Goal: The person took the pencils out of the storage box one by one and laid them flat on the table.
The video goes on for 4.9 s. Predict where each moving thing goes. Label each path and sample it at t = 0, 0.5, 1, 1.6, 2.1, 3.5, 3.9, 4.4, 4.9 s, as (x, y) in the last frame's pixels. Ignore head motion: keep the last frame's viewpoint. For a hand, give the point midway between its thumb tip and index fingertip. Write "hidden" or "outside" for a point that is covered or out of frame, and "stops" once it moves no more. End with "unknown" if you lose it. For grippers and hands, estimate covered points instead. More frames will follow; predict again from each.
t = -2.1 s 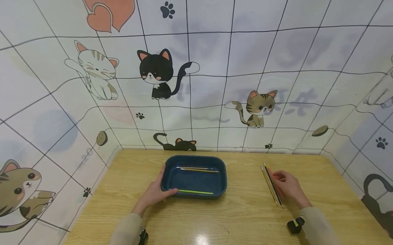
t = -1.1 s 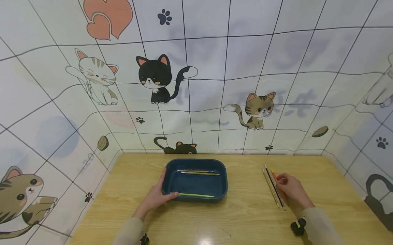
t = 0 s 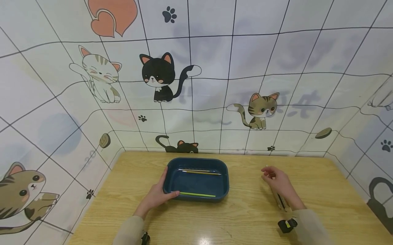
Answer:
neon green pencil: (196, 195) (196, 195) (196, 195) (196, 195) (196, 195) (194, 192) (195, 191) (195, 183) (198, 177)
right hand: (265, 173) (240, 174) (224, 176) (206, 184) (197, 191) (197, 194) (197, 193) (197, 184) (199, 177)

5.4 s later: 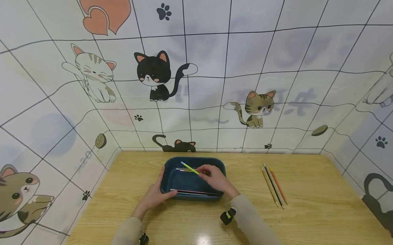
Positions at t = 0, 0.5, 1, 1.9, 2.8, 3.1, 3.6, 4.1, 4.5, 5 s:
neon green pencil: (200, 174) (210, 169) (222, 168) (254, 178) (279, 184) (282, 185) stops
right hand: (200, 174) (210, 166) (222, 163) (254, 172) (280, 179) (282, 179) (284, 180) (284, 181) (283, 180) (283, 175)

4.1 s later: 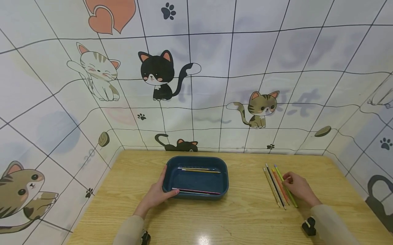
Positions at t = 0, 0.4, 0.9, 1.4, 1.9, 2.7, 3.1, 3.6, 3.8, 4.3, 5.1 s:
red striped pencil: (196, 191) (196, 191) (196, 191) (196, 191) (196, 191) (196, 191) (196, 191) (196, 191) (196, 191) (196, 185) (197, 178)
right hand: (286, 181) (286, 181) (285, 175) (262, 171) (236, 169) (204, 186) (197, 191) (197, 192) (198, 192) (197, 186) (199, 179)

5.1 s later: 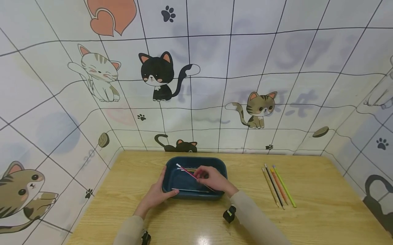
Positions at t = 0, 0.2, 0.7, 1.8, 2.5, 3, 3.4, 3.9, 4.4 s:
red striped pencil: (196, 178) (198, 176) (205, 171) (237, 173) (264, 178) (279, 181) (286, 185) (288, 186) (289, 186)
right hand: (198, 179) (199, 175) (205, 167) (237, 168) (264, 172) (280, 177) (287, 179) (289, 181) (290, 181)

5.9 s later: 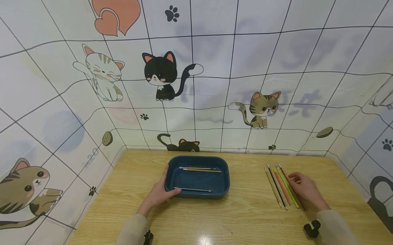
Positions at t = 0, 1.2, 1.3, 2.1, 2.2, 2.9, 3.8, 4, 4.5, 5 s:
dark teal pencil: (193, 190) (193, 190) (193, 190) (193, 190) (193, 190) (193, 190) (194, 187) (194, 186) (191, 183) (191, 177)
right hand: (291, 179) (242, 173) (238, 172) (215, 174) (212, 175) (199, 186) (197, 188) (197, 188) (195, 185) (195, 179)

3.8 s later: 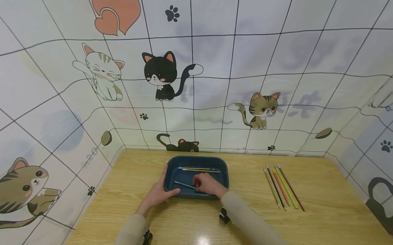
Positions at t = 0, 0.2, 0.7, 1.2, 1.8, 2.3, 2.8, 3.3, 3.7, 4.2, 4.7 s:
dark teal pencil: (193, 187) (193, 187) (190, 184) (190, 177) (195, 173) (207, 168) (221, 162) (238, 167) (254, 171) (271, 175) (285, 178)
right hand: (196, 188) (196, 188) (194, 185) (194, 180) (199, 175) (210, 170) (225, 165) (242, 170) (257, 174) (274, 177) (288, 181)

